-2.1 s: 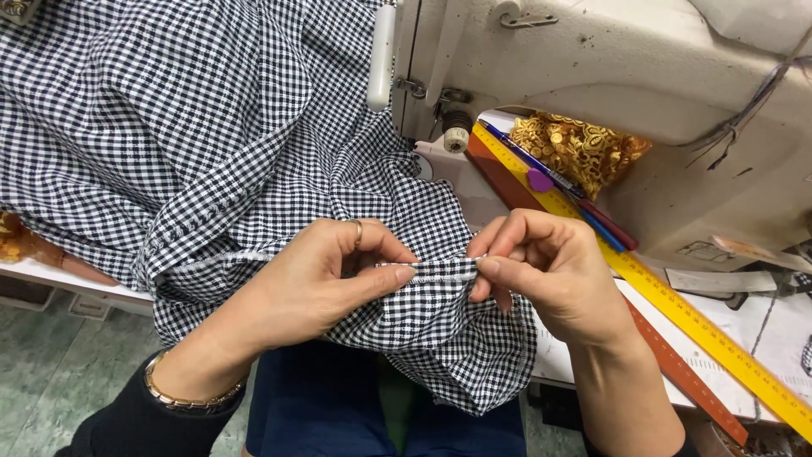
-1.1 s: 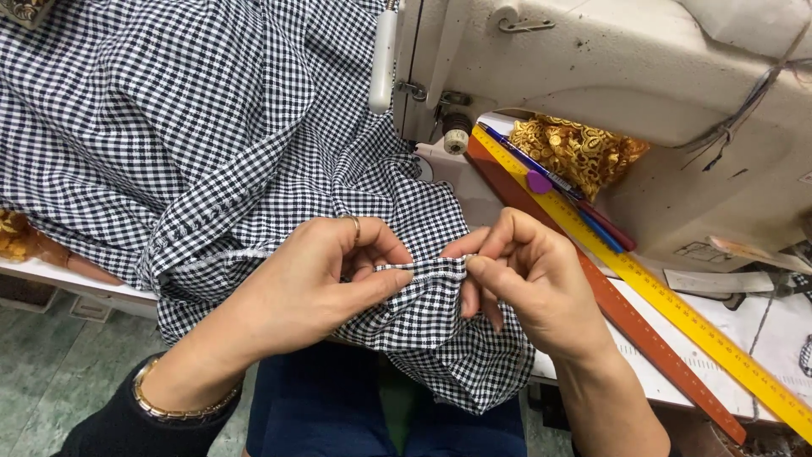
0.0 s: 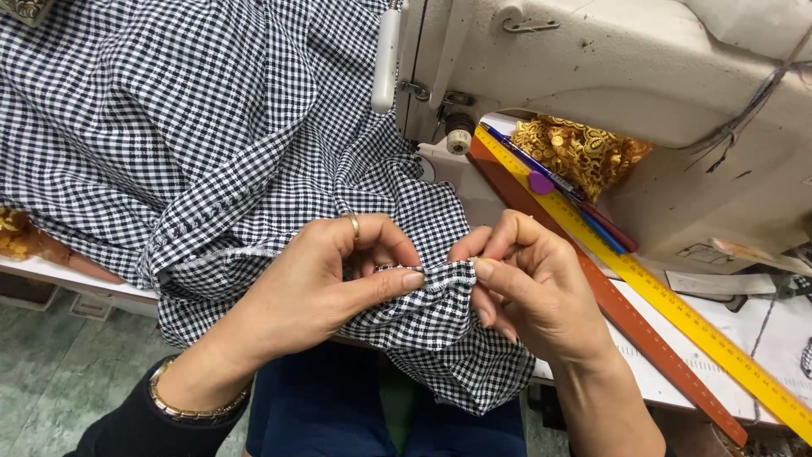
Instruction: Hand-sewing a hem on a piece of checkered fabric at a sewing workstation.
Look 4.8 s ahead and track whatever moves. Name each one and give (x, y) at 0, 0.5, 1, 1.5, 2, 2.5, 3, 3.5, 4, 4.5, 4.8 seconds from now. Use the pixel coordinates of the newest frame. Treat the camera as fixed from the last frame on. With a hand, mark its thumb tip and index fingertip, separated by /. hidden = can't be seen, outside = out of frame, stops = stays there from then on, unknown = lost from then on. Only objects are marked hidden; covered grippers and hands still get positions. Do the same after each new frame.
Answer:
left hand: (423, 282)/(416, 278) (429, 283)/(430, 280) (400, 308)/(402, 263) (382, 265)/(378, 232) (392, 261)/(389, 238) (390, 263)/(386, 248) (380, 275)/(370, 281) (406, 279)/(418, 265) (411, 277)/(410, 282) (425, 280)/(425, 282) (409, 280)/(409, 278)
right hand: (475, 263)/(490, 267) (466, 271)/(481, 274) (479, 266)/(491, 271) (506, 251)/(516, 253) (505, 251)/(515, 253) (503, 251)/(514, 254) (496, 254)/(507, 254) (485, 255)/(496, 258) (475, 255)/(487, 261) (447, 265)/(468, 277) (466, 255)/(485, 263)

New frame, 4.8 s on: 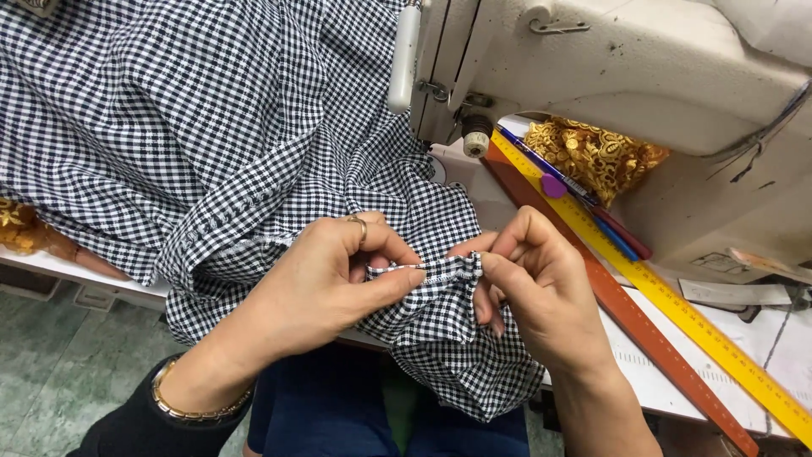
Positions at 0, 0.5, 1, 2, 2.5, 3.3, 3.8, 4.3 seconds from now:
left hand: (423, 278)/(423, 277) (424, 272)/(423, 271) (427, 276)/(419, 277) (413, 279)/(404, 233) (395, 280)/(395, 221) (352, 280)/(384, 271) (389, 276)/(391, 251) (386, 272)/(375, 271)
right hand: (481, 255)/(500, 263) (481, 256)/(495, 265) (474, 264)/(496, 276) (474, 259)/(489, 266) (489, 258)/(504, 260) (536, 253)/(546, 255) (531, 257)/(541, 259) (527, 258)/(540, 261)

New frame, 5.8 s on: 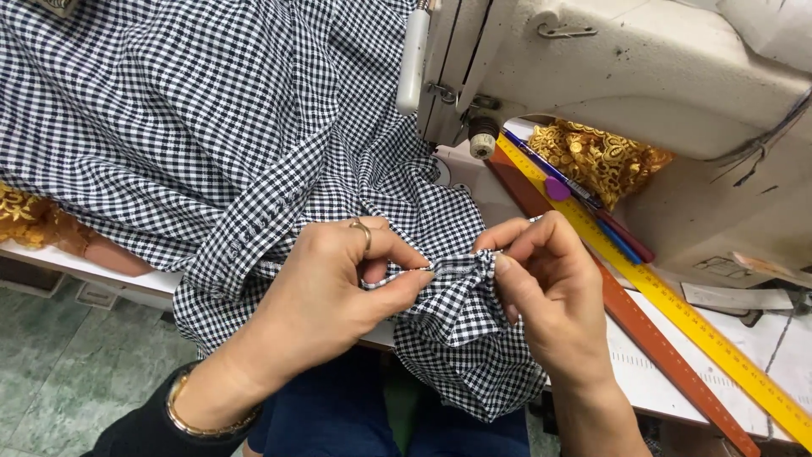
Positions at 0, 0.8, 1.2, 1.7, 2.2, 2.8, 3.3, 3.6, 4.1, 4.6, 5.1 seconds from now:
black-and-white checkered garment: (292, 164) (291, 161) (292, 160) (296, 159) (294, 155) stops
sewing needle with thread: hidden hidden hidden (440, 259) (430, 261) (629, 206) (733, 220) (772, 215) hidden hidden hidden
left hand: (427, 277)/(430, 275) (426, 277)/(434, 273) (420, 282)/(433, 280) (424, 268)/(424, 270) (424, 267)/(424, 270) (413, 280)/(421, 280) (371, 322)/(382, 311) (362, 328)/(372, 319) (343, 336)/(352, 330) (347, 337)/(360, 322) (469, 270)/(435, 281)
right hand: (497, 257)/(513, 267) (473, 252)/(493, 262) (467, 258)/(484, 261) (449, 269)/(454, 250) (429, 276)/(434, 269) (638, 223)/(628, 226) (741, 223)/(729, 226) (782, 213)/(776, 224) outside outside (526, 271)/(525, 270)

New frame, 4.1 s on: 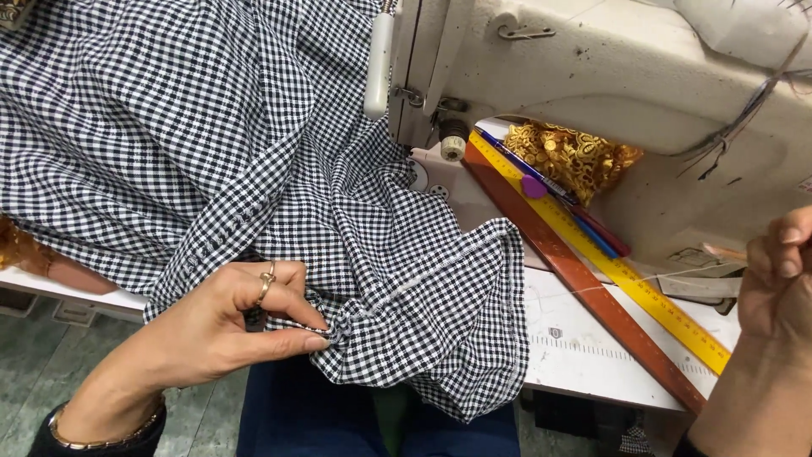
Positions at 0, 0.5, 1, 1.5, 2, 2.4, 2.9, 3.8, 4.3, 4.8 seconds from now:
black-and-white checkered garment: (269, 166) (269, 167) (268, 163) (266, 161) (284, 157) (284, 158) (274, 158) (264, 160) stops
sewing needle with thread: hidden hidden hidden hidden (593, 206) (505, 257) (456, 262) (475, 264) stops
left hand: (320, 346)/(330, 339) (324, 347)/(337, 331) (445, 274)/(413, 286) (439, 293)/(429, 300) (434, 249)/(435, 249) (440, 251)/(446, 246) (422, 279)/(412, 230) (306, 260)/(313, 254) (367, 268)/(361, 239) (371, 278)/(370, 238)
right hand: outside/(796, 236) outside/(806, 220) (499, 273)/(498, 273) (541, 271)/(538, 273) (612, 212)/(611, 213) (526, 259)/(513, 251) (473, 263)/(469, 270) (493, 264)/(494, 270) stops

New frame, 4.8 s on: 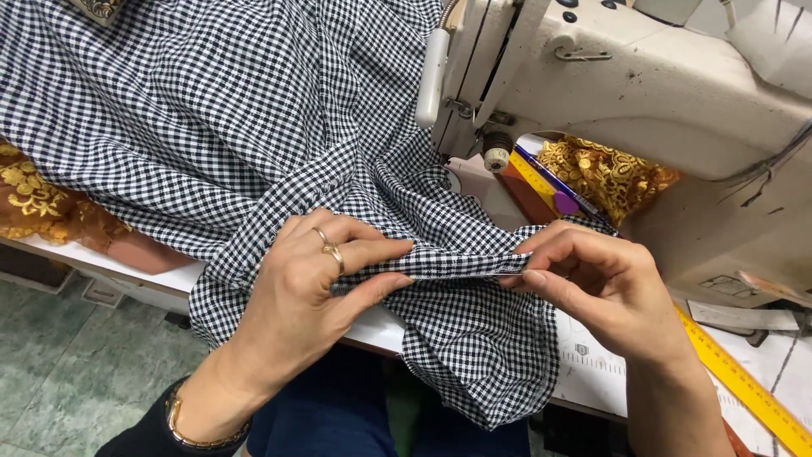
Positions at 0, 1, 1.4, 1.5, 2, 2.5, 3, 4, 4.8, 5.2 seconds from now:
sewing needle with thread: (509, 275) (508, 277) (509, 277) (508, 278) (505, 278) (504, 282) (498, 284) (486, 279) (481, 279) (459, 283)
left hand: (405, 282)/(407, 244) (400, 273)/(399, 245) (400, 269)/(399, 251) (399, 268)/(400, 253) (386, 279)/(396, 279) (411, 276)/(408, 272) (408, 282)/(424, 265) (440, 280)/(439, 283) (432, 284)/(436, 285) (431, 289)/(441, 285)
right hand: (530, 279)/(527, 283) (527, 280)/(527, 284) (528, 281)/(526, 286) (528, 282)/(526, 287) (522, 279)/(523, 286) (518, 286)/(520, 291) (514, 286)/(515, 291) (498, 280)/(500, 285) (496, 283)/(484, 283) (469, 289)/(474, 289)

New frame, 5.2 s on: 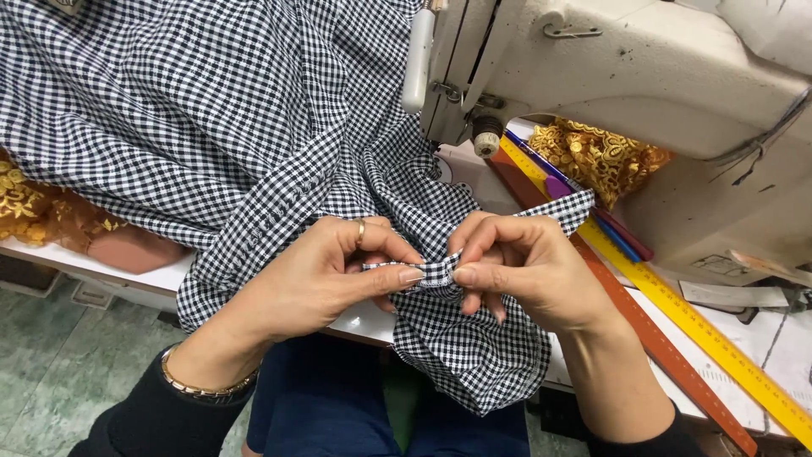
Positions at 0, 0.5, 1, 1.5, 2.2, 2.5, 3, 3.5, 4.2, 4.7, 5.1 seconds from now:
black-and-white checkered garment: (301, 160) (301, 162) (298, 162) (285, 156) (282, 158) (282, 158) (285, 160) (284, 162) (284, 162) (292, 159) (294, 160)
sewing needle with thread: (448, 272) (451, 260) (424, 257) (453, 236) (459, 232) (461, 231) (466, 233) (464, 234) (458, 237) (440, 250) (439, 255)
left hand: (419, 278)/(430, 274) (403, 273)/(406, 273) (412, 276)/(409, 276) (354, 264)/(339, 229) (364, 260)/(351, 236) (350, 252)/(350, 223) (370, 261)/(345, 220) (362, 250)/(349, 232) (346, 265)/(338, 273) (390, 272)/(394, 261) (388, 270)/(397, 266)
right hand: (458, 277)/(463, 277) (458, 262)/(476, 269) (432, 262)/(459, 268) (462, 237)/(486, 253) (467, 234)/(489, 249) (469, 231)/(492, 246) (473, 232)/(495, 247) (473, 232)/(494, 248) (466, 236)/(488, 250) (449, 248)/(471, 259) (446, 254)/(470, 262)

